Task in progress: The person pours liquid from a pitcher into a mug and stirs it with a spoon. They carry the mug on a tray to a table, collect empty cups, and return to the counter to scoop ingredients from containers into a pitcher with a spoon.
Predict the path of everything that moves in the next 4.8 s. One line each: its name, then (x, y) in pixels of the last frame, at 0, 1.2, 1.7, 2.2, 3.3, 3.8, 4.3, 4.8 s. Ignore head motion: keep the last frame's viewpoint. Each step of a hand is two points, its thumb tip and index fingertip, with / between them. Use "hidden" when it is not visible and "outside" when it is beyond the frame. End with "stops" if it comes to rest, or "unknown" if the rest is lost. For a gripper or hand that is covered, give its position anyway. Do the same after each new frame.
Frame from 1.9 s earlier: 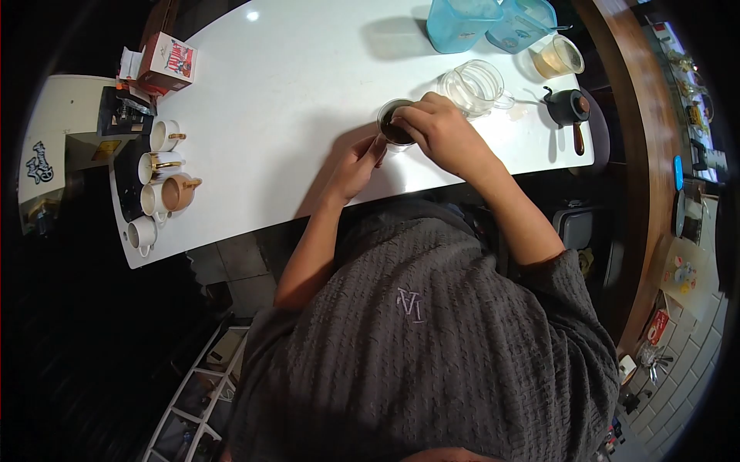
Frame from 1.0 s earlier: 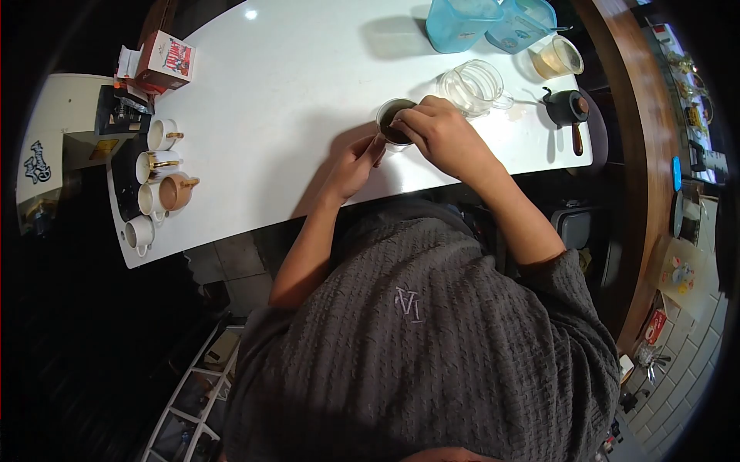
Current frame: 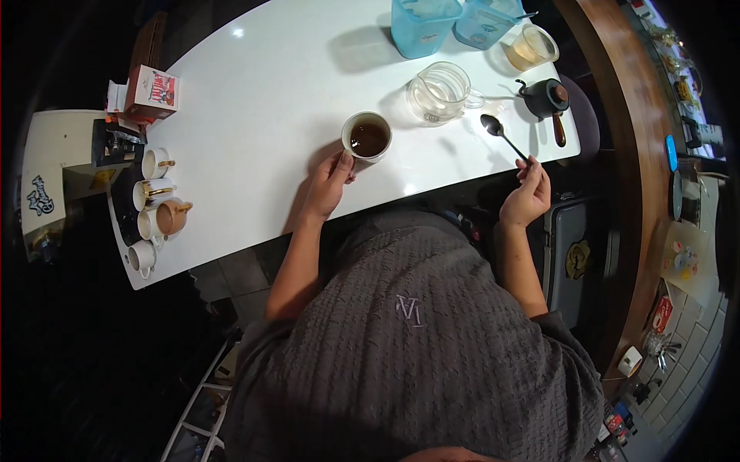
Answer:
metal spoon: (505, 139) (509, 120) stops
white mug with gold handle: (367, 137) (363, 137) (321, 117) (276, 87) (268, 64) stops
left hand: (348, 153)/(355, 169) (342, 158)/(351, 157) (304, 141)/(314, 148) (258, 108)/(269, 112) (257, 298)/(268, 290) (325, 443)/(328, 436) outside/(371, 461) (399, 456)/outside
right hand: (535, 165)/(531, 157) (519, 144)/(524, 142) (517, 146)/(522, 142) (446, 151)/(451, 143) (415, 142)/(410, 137) (291, 370)/(286, 367) (309, 418)/(298, 416) (327, 411)/(319, 400)

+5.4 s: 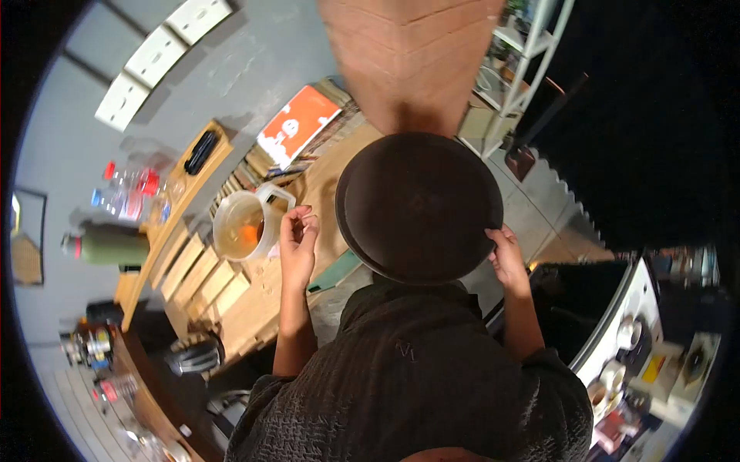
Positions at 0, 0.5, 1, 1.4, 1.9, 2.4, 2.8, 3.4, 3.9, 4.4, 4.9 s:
white mug with gold handle: outside outside outside outside outside outside outside outside outside (549, 459) (542, 457)
round dark brown tray: (419, 208) (492, 305) (518, 426) (524, 460) (535, 452) (537, 447) (542, 451) stops
left hand: (314, 226)/(312, 211) (432, 270)/(442, 243) (514, 392)/(531, 379) (533, 434)/(544, 426) (551, 427)/(557, 422) (554, 424)/(564, 414) (551, 419)/(567, 406) (548, 402)/(552, 391) (558, 406)/(557, 399) (565, 407)/(565, 403) (566, 418)/(567, 412)
right hand: (488, 230)/(485, 223) (508, 372)/(519, 362) outside outside outside outside outside outside outside (543, 461)/(545, 455) (536, 459)/(536, 453)

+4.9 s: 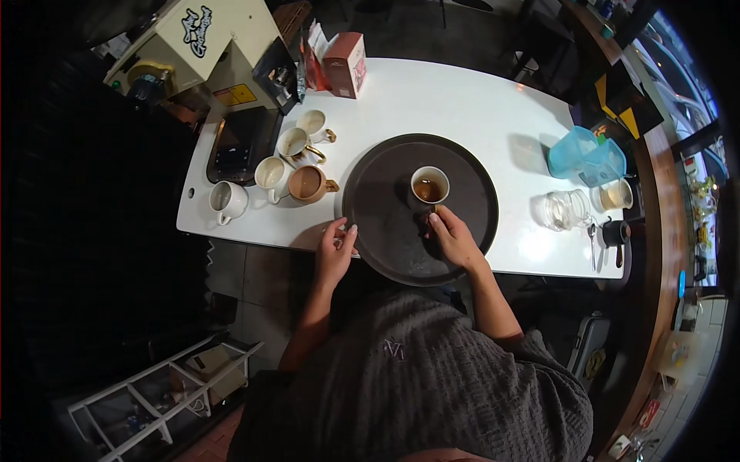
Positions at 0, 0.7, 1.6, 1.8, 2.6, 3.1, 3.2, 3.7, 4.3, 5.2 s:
white mug with gold handle: (428, 189) (422, 190) (373, 268) (291, 344) (153, 345) (109, 271) (108, 256) (112, 192) (137, 122) (171, 66)
round dark brown tray: (420, 209) (424, 209) (372, 308) (290, 382) (151, 351) (106, 276) (103, 262) (104, 201) (127, 129) (163, 70)
left hand: (354, 229)/(349, 221) (352, 204)/(342, 207) (296, 357)/(276, 327) (254, 415)/(233, 391) (160, 390)/(154, 381) (106, 311)/(106, 305) (101, 294)/(102, 287) (95, 213)/(100, 202) (119, 127)/(128, 117) (164, 54)/(178, 49)
right hand: (433, 217)/(426, 219) (488, 189)/(491, 179) (467, 223)/(457, 210) (368, 294)/(359, 279) (159, 298)/(157, 286) (119, 234)/(121, 224) (119, 224)/(121, 213) (121, 183)/(129, 174) (142, 130)/(151, 124) (160, 86)/(167, 86)

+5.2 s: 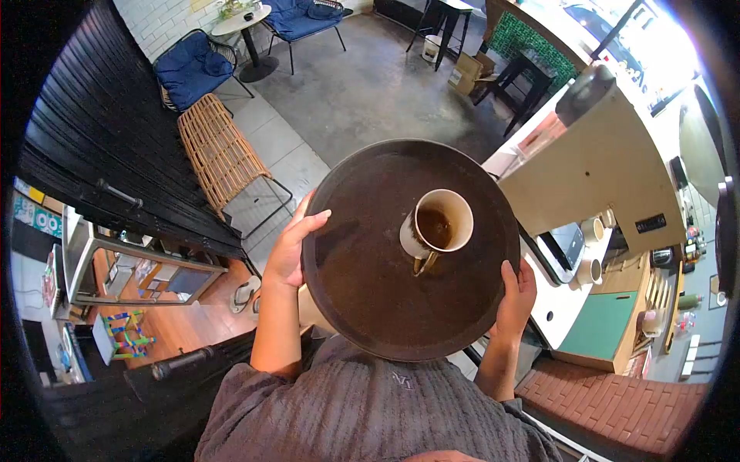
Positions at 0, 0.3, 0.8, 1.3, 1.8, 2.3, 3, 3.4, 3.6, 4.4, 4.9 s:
white mug with gold handle: (437, 225) (376, 164) (316, 72) (291, 28) (276, 5) outside outside (226, 9) (224, 16) (220, 26) (219, 26)
round dark brown tray: (410, 249) (355, 190) (306, 78) (283, 33) (271, 7) outside (212, 17) (202, 25) (201, 27) (205, 25) (207, 23)
left hand: (323, 215)/(327, 188) (267, 171)/(283, 162) (244, 81)/(259, 82) (241, 42)/(253, 41) (238, 14)/(248, 14) (233, 5)/(239, 5) (193, 25)/(198, 25) (187, 28)/(190, 32) (188, 28)/(190, 32) (194, 22)/(195, 26) (195, 22)/(197, 26)
right hand: (507, 263)/(512, 253) (456, 189)/(461, 182) (377, 64)/(383, 62) (331, 14)/(338, 14) outside outside outside (227, 8)/(228, 11) (225, 15)/(226, 17) (221, 25)/(221, 28) (240, 9)/(242, 10)

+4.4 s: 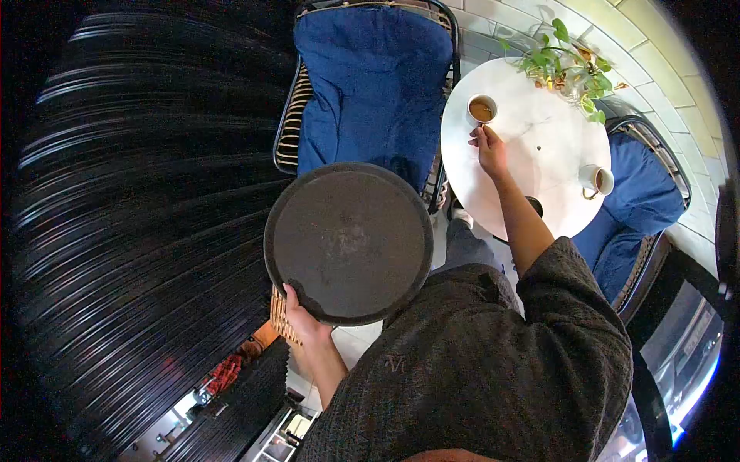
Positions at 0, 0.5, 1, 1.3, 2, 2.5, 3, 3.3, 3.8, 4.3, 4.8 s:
round dark brown tray: (348, 244) (366, 234) (396, 241) (392, 256) (417, 341) (520, 393) (553, 430) (577, 420) (593, 413) (578, 408) (574, 404)
dark green cup: (533, 208) (533, 208) (528, 211) (526, 209) (524, 338) (537, 423) (545, 452) (563, 446) (580, 416) (583, 404) (583, 402)
left hand: (287, 283)/(301, 266) (298, 263)/(316, 250) (322, 261)/(340, 246) (324, 279)/(339, 264) (368, 347)/(381, 326) (517, 394)/(517, 378) (567, 428)/(566, 419) (591, 415)/(588, 408) (603, 414)/(599, 408) (585, 417)/(582, 409) (576, 415)/(574, 408)
right hand: (478, 128)/(473, 131) (542, 186)/(547, 185) (523, 228)/(514, 227) (521, 227)/(509, 227) (516, 357)/(503, 354) (524, 436)/(517, 431) (533, 460)/(529, 456) (556, 450)/(555, 446) (577, 415)/(578, 412) (583, 399)/(577, 401) (581, 400)/(577, 400)

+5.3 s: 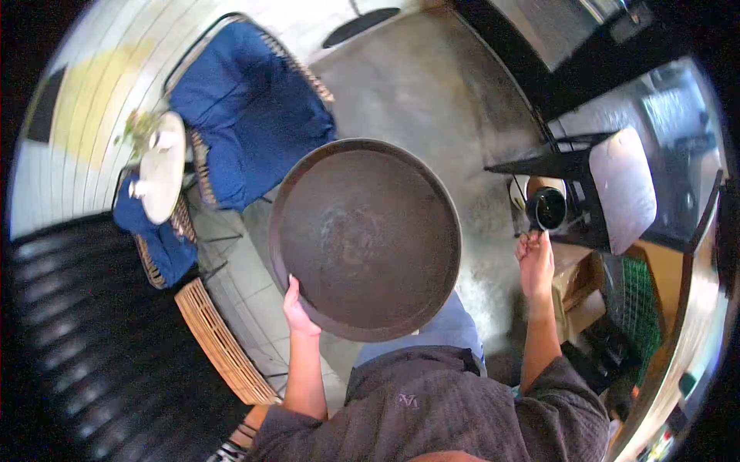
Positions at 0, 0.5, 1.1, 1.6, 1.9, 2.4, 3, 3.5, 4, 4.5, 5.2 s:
round dark brown tray: (365, 240) (257, 353) (206, 362) (162, 296) (147, 268) (135, 245) (140, 250) (159, 261) (213, 312) (329, 338) (422, 235)
dark green cup: (546, 209) (235, 389) (193, 387) (163, 315) (146, 286) (134, 265) (138, 269) (152, 281) (196, 321) (293, 347) (380, 267)
white mug with gold handle: (162, 140) (162, 140) (162, 140) (162, 140) (162, 140) (163, 138) (155, 152) (181, 184) (333, 306) (508, 309) (558, 206)
left hand: (292, 279)/(308, 265) (228, 374)/(237, 360) (204, 389)/(204, 376) (161, 340)/(163, 325) (142, 309)/(146, 297) (127, 281)/(131, 271) (130, 286)/(135, 277) (146, 303)/(149, 290) (184, 341)/(190, 328) (262, 362)/(276, 349) (358, 279)/(373, 264)
right hand: (545, 233)/(534, 242) (256, 404)/(271, 410) (197, 390)/(209, 387) (114, 270)/(122, 265) (137, 190)/(147, 185) (161, 154)/(170, 144) (153, 165)/(162, 161) (186, 202)/(193, 200) (333, 320)/(349, 326) (496, 313)/(498, 320) (555, 208)/(556, 210)

